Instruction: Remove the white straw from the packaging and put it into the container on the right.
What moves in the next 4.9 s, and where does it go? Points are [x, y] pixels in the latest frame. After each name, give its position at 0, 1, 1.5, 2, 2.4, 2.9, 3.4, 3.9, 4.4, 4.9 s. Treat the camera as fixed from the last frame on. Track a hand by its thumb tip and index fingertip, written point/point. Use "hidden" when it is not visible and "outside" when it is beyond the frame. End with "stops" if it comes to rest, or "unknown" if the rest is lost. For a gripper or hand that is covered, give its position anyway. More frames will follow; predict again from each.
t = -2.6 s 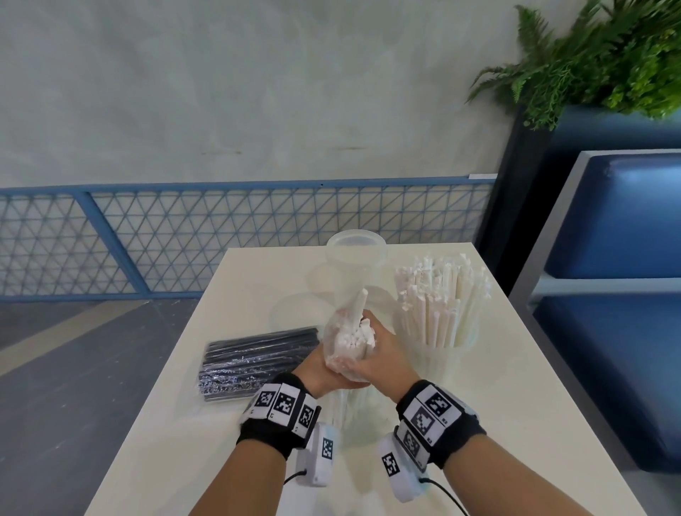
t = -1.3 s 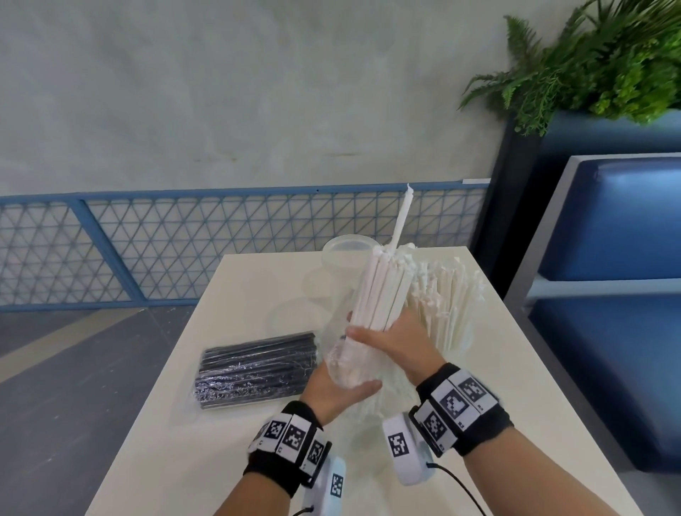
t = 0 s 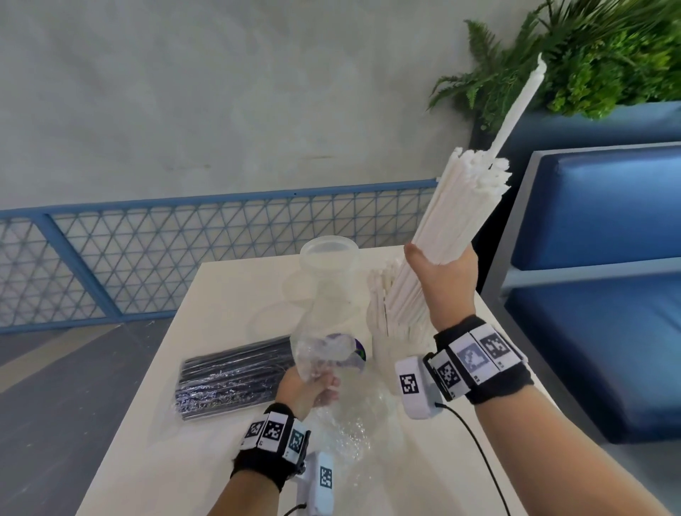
bundle of white paper-wrapped straws: [445, 236] [392, 294] [389, 294] [398, 310] stops
clear plastic bag: [338, 383] [337, 350] [335, 356] [334, 360] [345, 388] [386, 436] [412, 438] [417, 442] [427, 440] [418, 433]
left hand: [332, 376]/[332, 374] [338, 350]/[339, 345] [336, 354]/[335, 349] [313, 345]/[323, 349] [308, 379]/[331, 382] [354, 414]/[335, 398] [329, 425]/[329, 426] [358, 437]/[370, 402] [416, 481]/[397, 406] [408, 485]/[380, 409]
right hand: [407, 242]/[427, 235] [393, 247]/[387, 249] [398, 254]/[382, 231] [421, 292]/[436, 259] [428, 406]/[416, 403] [442, 426]/[439, 411] [486, 415]/[489, 399] [445, 465]/[443, 404] [447, 471]/[449, 410] [455, 459]/[473, 389]

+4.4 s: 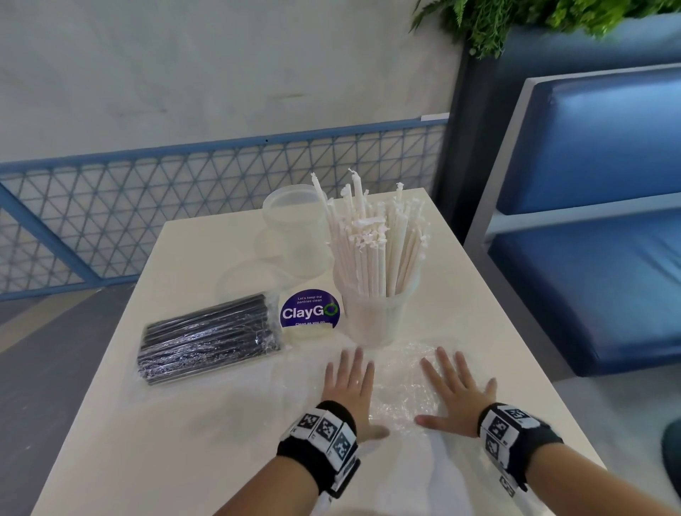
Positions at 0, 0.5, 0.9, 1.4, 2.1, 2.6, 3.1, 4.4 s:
bundle of white paper-wrapped straws: [365, 264] [365, 264] [366, 266] [375, 240] [366, 249] [373, 255] [381, 265] [375, 264]
clear plastic bag: [396, 392] [386, 386] [379, 389] stops
left hand: [386, 428]/[369, 359] [377, 433]/[352, 362] [375, 298]/[338, 240] [386, 267]/[364, 224] [374, 208]/[366, 161] [369, 184]/[366, 159] [391, 211]/[382, 180] [375, 229]/[372, 250]
right hand: [415, 419]/[422, 359] [424, 407]/[445, 338] [386, 291]/[428, 218] [358, 258]/[392, 207] [383, 216]/[366, 211] [382, 183]/[391, 148] [384, 209]/[374, 206] [369, 236]/[363, 220]

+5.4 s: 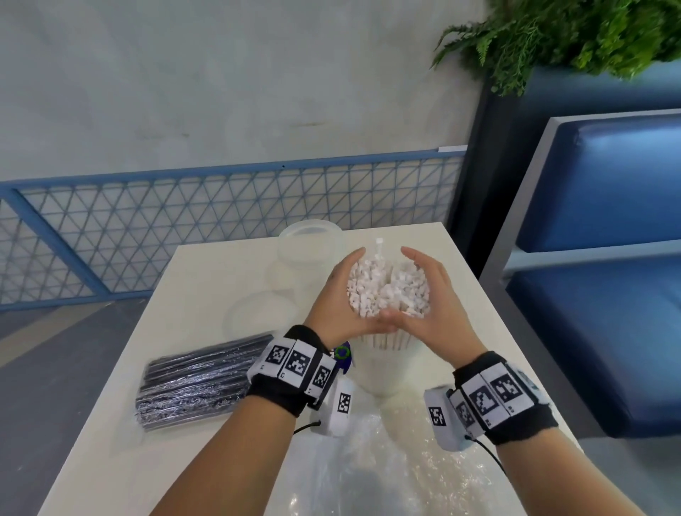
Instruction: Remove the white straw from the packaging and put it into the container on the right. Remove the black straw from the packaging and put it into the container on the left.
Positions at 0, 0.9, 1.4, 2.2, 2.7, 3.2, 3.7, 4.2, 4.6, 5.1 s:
translucent round plastic container: [312, 256] [312, 256] hidden hidden [284, 346] stops
plastic pack of black straws: [204, 381] [204, 381] [204, 381] [204, 381] [189, 395] [172, 410] [127, 422] [162, 448] [189, 425] [184, 428]

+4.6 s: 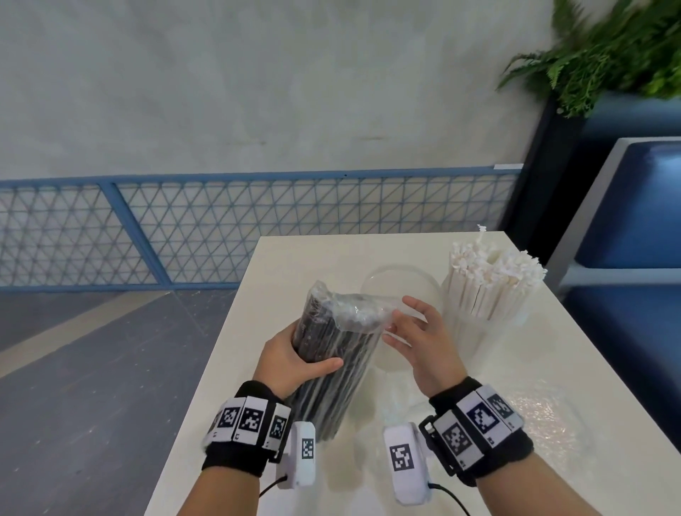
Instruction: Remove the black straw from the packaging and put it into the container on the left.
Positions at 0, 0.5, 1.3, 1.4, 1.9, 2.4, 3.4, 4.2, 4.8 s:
bundle of black wrapped straws: hidden hidden hidden hidden hidden hidden [361, 286] [372, 270] [391, 237]
right hand: [394, 309]/[401, 295] [388, 296]/[408, 275] [371, 275]/[372, 268] [362, 289]/[358, 290] [344, 318]/[353, 307] [347, 318]/[337, 284] [383, 261]/[384, 262] [353, 267]/[361, 263] [363, 248]/[369, 242]

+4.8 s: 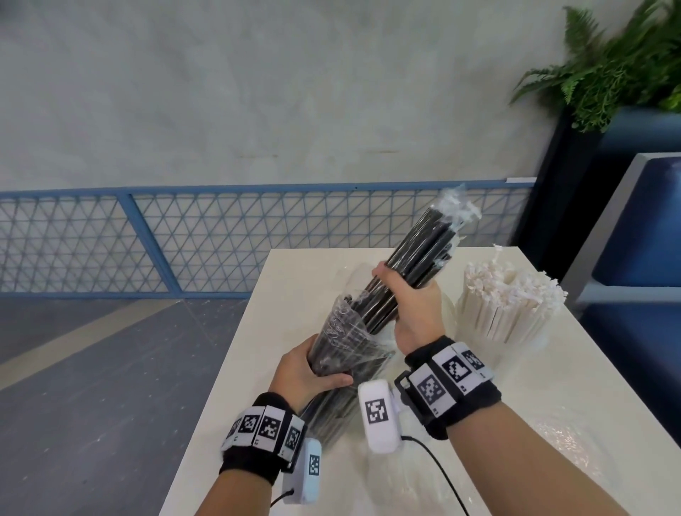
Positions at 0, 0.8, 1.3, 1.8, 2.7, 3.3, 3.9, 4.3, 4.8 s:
plastic pack of black straws: [343, 370] [328, 351] [335, 356] [326, 362] [326, 358] [329, 358] [335, 363] [331, 364] [326, 361]
bundle of black wrapped straws: [410, 266] [472, 243] [416, 314] stops
bundle of black wrapped straws: hidden hidden hidden hidden hidden hidden [356, 336] [374, 311] [410, 279]
left hand: [351, 382]/[339, 347] [330, 350]/[315, 328] [340, 363]/[323, 334] [346, 378]/[320, 329] [341, 369]/[313, 321] [337, 380]/[327, 343] [343, 373]/[333, 340] [347, 368]/[332, 337] [342, 368]/[326, 338]
right hand: [376, 269]/[383, 263] [433, 234]/[454, 228] [411, 267]/[436, 249] [342, 321]/[340, 321] [365, 320]/[347, 298] [334, 360]/[351, 310] [332, 335]/[349, 295] [351, 310]/[369, 290] [390, 265]/[401, 260]

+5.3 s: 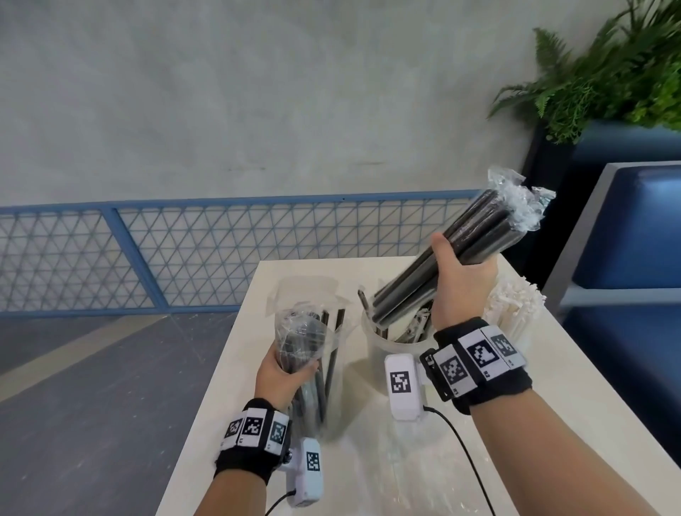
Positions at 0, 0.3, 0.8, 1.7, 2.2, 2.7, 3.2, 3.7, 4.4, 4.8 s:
plastic pack of black straws: [308, 365] [312, 367] [311, 368] [316, 369] [317, 379] [323, 382] [317, 378] [327, 377] [319, 377] [309, 372]
bundle of black wrapped straws: [452, 255] [422, 280] [400, 315] [400, 315] [400, 315] [400, 315] hidden hidden hidden hidden
bundle of black wrapped straws: hidden hidden hidden hidden hidden [346, 345] [352, 331] [363, 335] [369, 319] [404, 285]
left hand: [318, 363]/[302, 343] [321, 369]/[308, 348] [322, 371]/[309, 348] [327, 376]/[314, 351] [328, 391]/[325, 370] [332, 385]/[326, 361] [333, 378]/[325, 360] [343, 374]/[329, 353] [335, 374]/[328, 361] [326, 371]/[318, 359]
right hand: [434, 232]/[453, 228] [405, 262]/[421, 255] [398, 256]/[440, 214] [338, 327]/[332, 311] [309, 377]/[316, 343] [323, 344]/[330, 331] [336, 306]/[345, 293] [344, 318]/[352, 309] [350, 299]/[358, 294] [394, 260]/[405, 258]

